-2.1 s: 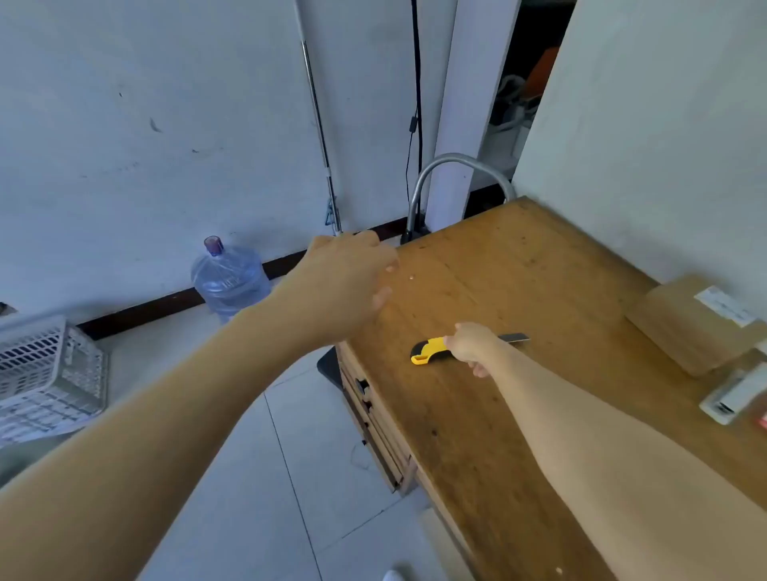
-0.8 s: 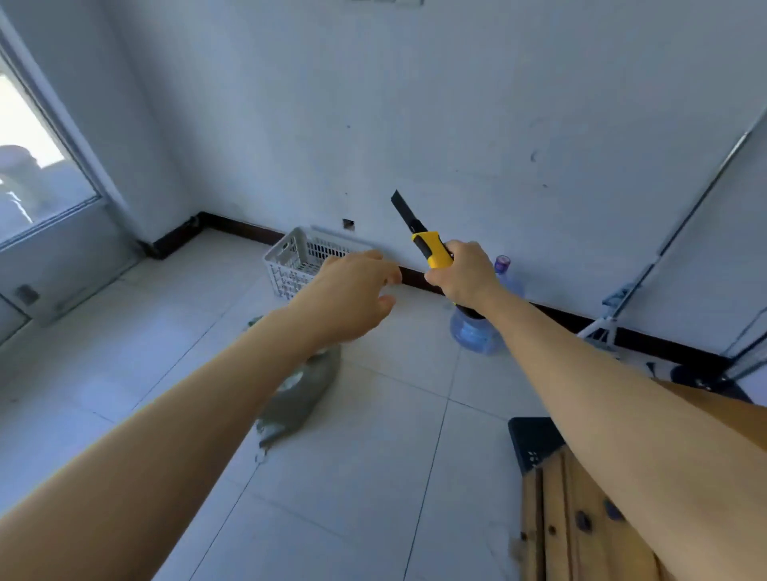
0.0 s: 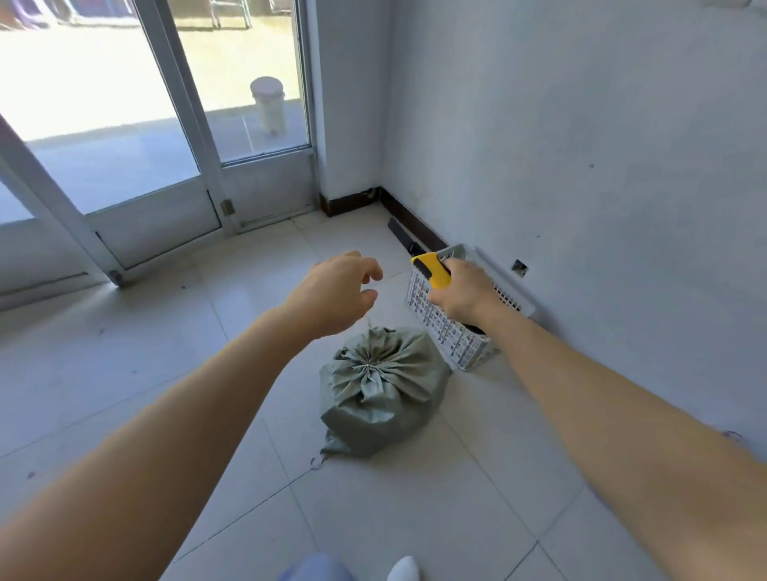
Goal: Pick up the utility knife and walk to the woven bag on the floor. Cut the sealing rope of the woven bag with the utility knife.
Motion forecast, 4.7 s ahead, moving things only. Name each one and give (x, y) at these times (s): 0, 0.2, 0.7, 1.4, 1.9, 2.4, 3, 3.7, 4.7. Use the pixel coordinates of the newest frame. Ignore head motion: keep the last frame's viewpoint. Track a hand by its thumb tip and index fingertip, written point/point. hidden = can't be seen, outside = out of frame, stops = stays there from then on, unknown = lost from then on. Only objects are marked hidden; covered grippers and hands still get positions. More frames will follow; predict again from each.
yellow and black utility knife: (435, 272) (422, 240) (411, 202) (398, 323) (387, 342) (385, 341) (386, 338) (391, 345) (391, 353)
thin white sealing rope: (368, 367) (368, 367) (368, 367) (368, 367) (368, 367) (371, 355) (382, 354) (376, 358) (365, 366)
left hand: (376, 287)/(380, 275) (372, 243)/(376, 233) (377, 203)/(375, 197) (380, 353)/(377, 350) (365, 365)/(358, 355) (366, 357)/(369, 359) (382, 356)/(378, 358) (369, 359)/(370, 349) (357, 372)/(365, 363)
right hand: (430, 294)/(438, 286) (420, 258)/(427, 248) (411, 218)/(414, 209) (402, 329)/(396, 322) (385, 348)/(383, 338) (380, 348)/(383, 343) (374, 341)/(384, 343) (380, 343)/(385, 345) (386, 359)/(391, 355)

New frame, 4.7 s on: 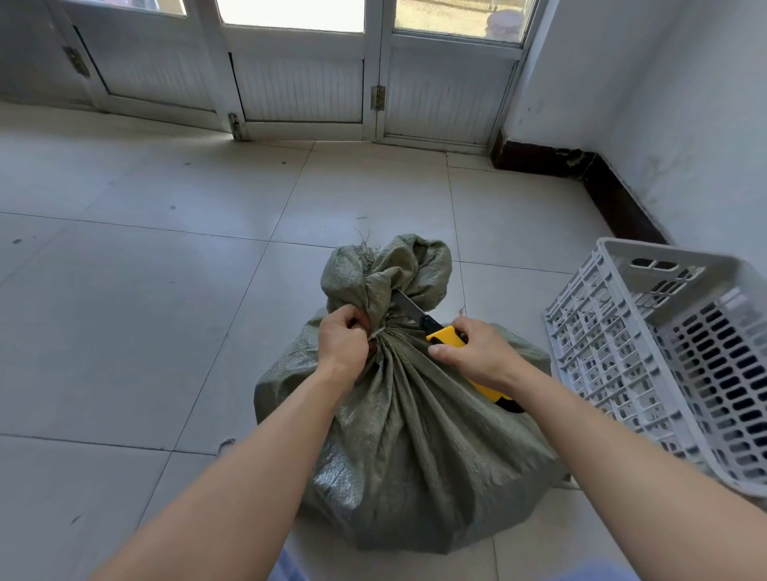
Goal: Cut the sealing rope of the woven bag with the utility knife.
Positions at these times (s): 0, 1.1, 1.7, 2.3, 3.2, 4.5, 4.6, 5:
yellow and black utility knife: (449, 341) (439, 352) (446, 358) (436, 358) (415, 355) (427, 350) (435, 359) (448, 308)
green woven bag: (410, 419) (404, 432) (405, 432) (400, 437) (392, 437) (392, 435) (394, 436) (404, 424)
thin white sealing rope: (378, 334) (368, 347) (369, 337) (360, 345) (354, 341) (355, 338) (354, 340) (369, 330)
left hand: (357, 336)/(379, 327) (374, 359)/(356, 351) (373, 345)/(370, 330) (366, 355)/(359, 327) (359, 352)/(350, 336) (370, 353)/(369, 347) (363, 352)/(359, 339) (371, 339)/(368, 329)
right hand: (428, 345)/(446, 348) (413, 354)/(437, 357) (420, 366)/(450, 369) (412, 362)/(444, 368) (392, 361)/(417, 366) (396, 329)/(422, 344) (401, 344)/(431, 348) (412, 313)/(438, 320)

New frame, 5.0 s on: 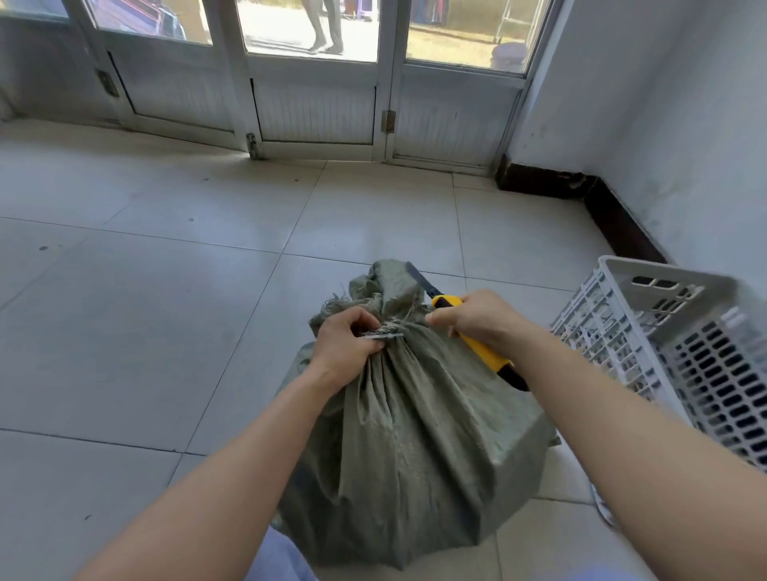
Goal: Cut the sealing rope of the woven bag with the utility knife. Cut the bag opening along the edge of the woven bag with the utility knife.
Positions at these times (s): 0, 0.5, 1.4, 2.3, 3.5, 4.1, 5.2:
yellow and black utility knife: (457, 314) (471, 311) (485, 338) (479, 339) (512, 290) (450, 300) (461, 289)
thin white sealing rope: (382, 334) (223, 408) stops
left hand: (383, 343)/(382, 333) (406, 337)/(399, 340) (312, 335)/(310, 308) (427, 374)/(430, 372) (378, 347)/(383, 327) (393, 328)/(372, 293) (419, 301)/(422, 304)
right hand: (423, 318)/(447, 325) (442, 312)/(454, 304) (479, 362)/(478, 352) (444, 328)/(454, 326) (490, 281)/(499, 282) (417, 302)/(429, 294) (416, 288)/(436, 286)

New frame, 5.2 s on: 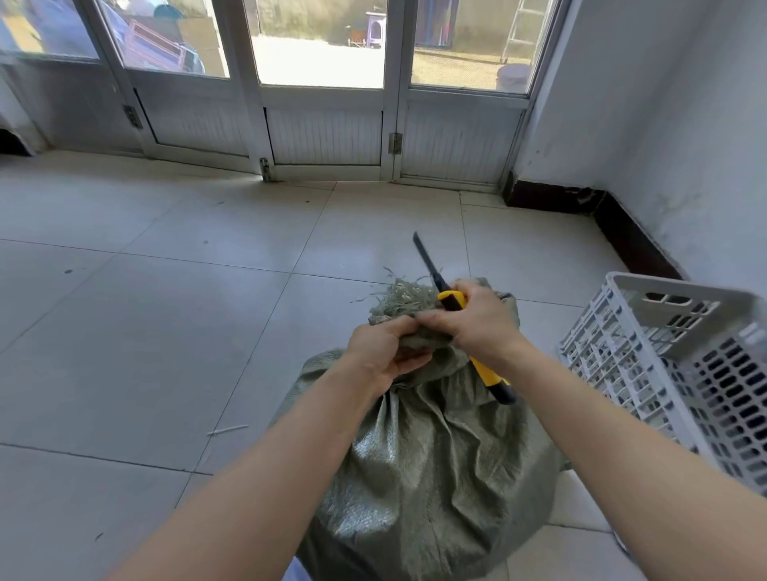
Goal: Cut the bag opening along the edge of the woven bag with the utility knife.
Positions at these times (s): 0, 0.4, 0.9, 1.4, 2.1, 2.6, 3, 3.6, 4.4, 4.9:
yellow and black utility knife: (459, 311) (465, 325) (499, 332) (501, 344) (497, 339) (487, 339) (486, 339) (492, 385) (460, 383) (471, 357)
green woven bag: (425, 449) (422, 447) (433, 437) (435, 443) (435, 442) (439, 440) (436, 439) (429, 437) (411, 435) (423, 430)
left hand: (419, 322)/(422, 326) (411, 319)/(424, 327) (418, 298)/(426, 310) (418, 307)/(398, 321) (413, 314)/(410, 321) (408, 309)/(409, 316) (408, 313)/(416, 319) (410, 314)/(414, 321) (360, 329)/(365, 336) (405, 300)/(409, 300)
right hand: (415, 311)/(435, 308) (422, 312)/(442, 319) (458, 332)/(504, 347) (461, 345)/(498, 360) (458, 339)/(496, 350) (451, 337)/(493, 354) (447, 328)/(481, 355) (445, 326)/(455, 360) (439, 310)/(443, 341) (424, 301)/(438, 318)

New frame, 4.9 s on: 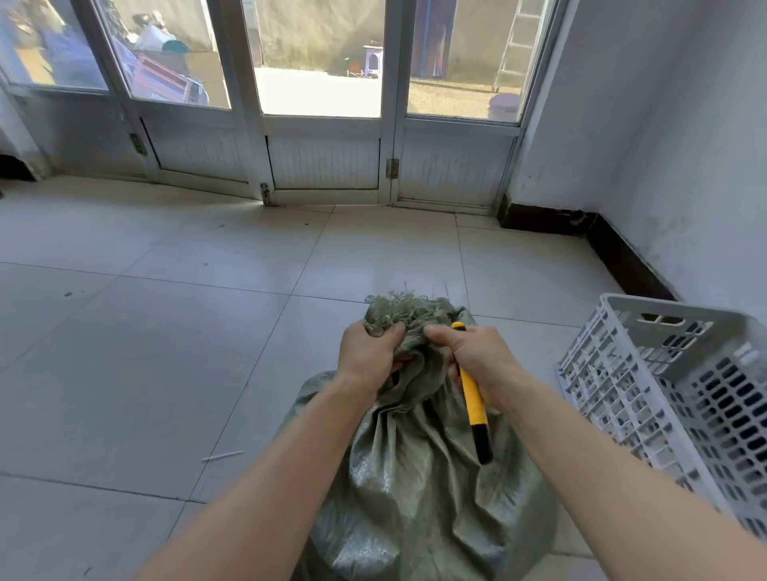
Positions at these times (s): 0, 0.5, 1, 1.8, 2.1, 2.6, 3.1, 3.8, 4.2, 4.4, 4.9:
yellow and black utility knife: (469, 381) (464, 365) (477, 370) (469, 367) (474, 365) (461, 402) (460, 403) (453, 377) stops
green woven bag: (422, 455) (420, 459) (419, 458) (417, 460) (420, 463) (419, 471) stops
left hand: (403, 325)/(406, 325) (401, 315)/(378, 329) (377, 352)/(392, 333) (409, 388)/(400, 385) (366, 345)/(371, 348) (395, 349)/(402, 356) (408, 370)/(409, 369) (385, 351)/(341, 332) (398, 373)/(390, 366) (399, 376)/(408, 362) (395, 357)/(392, 352)
right hand: (421, 325)/(435, 342) (430, 327)/(432, 332) (435, 309)/(437, 332) (437, 340)/(444, 337) (447, 337)/(455, 335) (409, 382)/(417, 372) (398, 389)/(411, 383) (411, 365)/(423, 353) (418, 368)/(427, 351) (400, 348)/(414, 343) (409, 368)/(414, 348)

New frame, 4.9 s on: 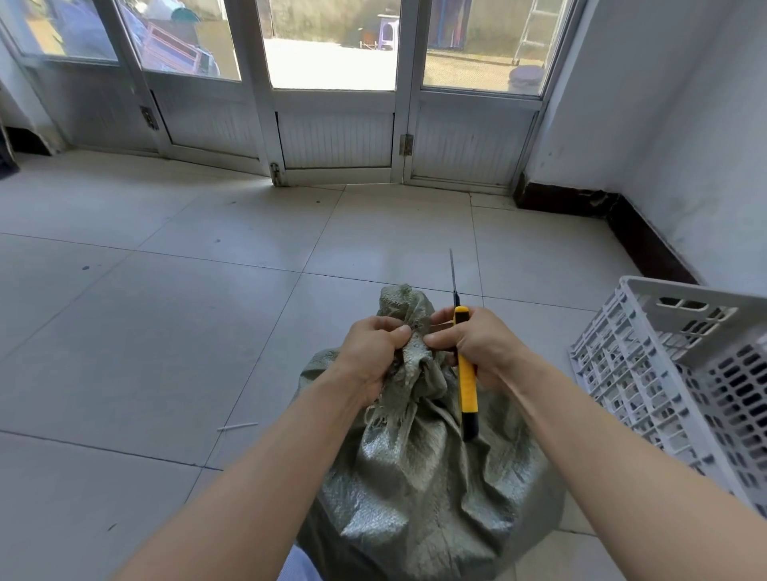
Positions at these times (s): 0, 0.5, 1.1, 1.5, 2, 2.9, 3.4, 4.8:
yellow and black utility knife: (464, 353) (477, 355) (495, 356) (486, 352) (489, 355) (484, 380) (481, 394) (473, 365)
left hand: (409, 333)/(406, 328) (420, 354)/(428, 330) (416, 358)/(424, 333) (415, 358)/(422, 325) (408, 363)/(418, 329) (408, 346)/(410, 335) (418, 346)/(414, 334) (400, 366)/(407, 349)
right hand: (422, 344)/(429, 324) (423, 323)/(434, 326) (439, 308)/(455, 337) (443, 343)/(486, 369) (443, 351)/(475, 362) (417, 331)/(458, 367) (415, 317)/(435, 359) (429, 346)/(432, 352)

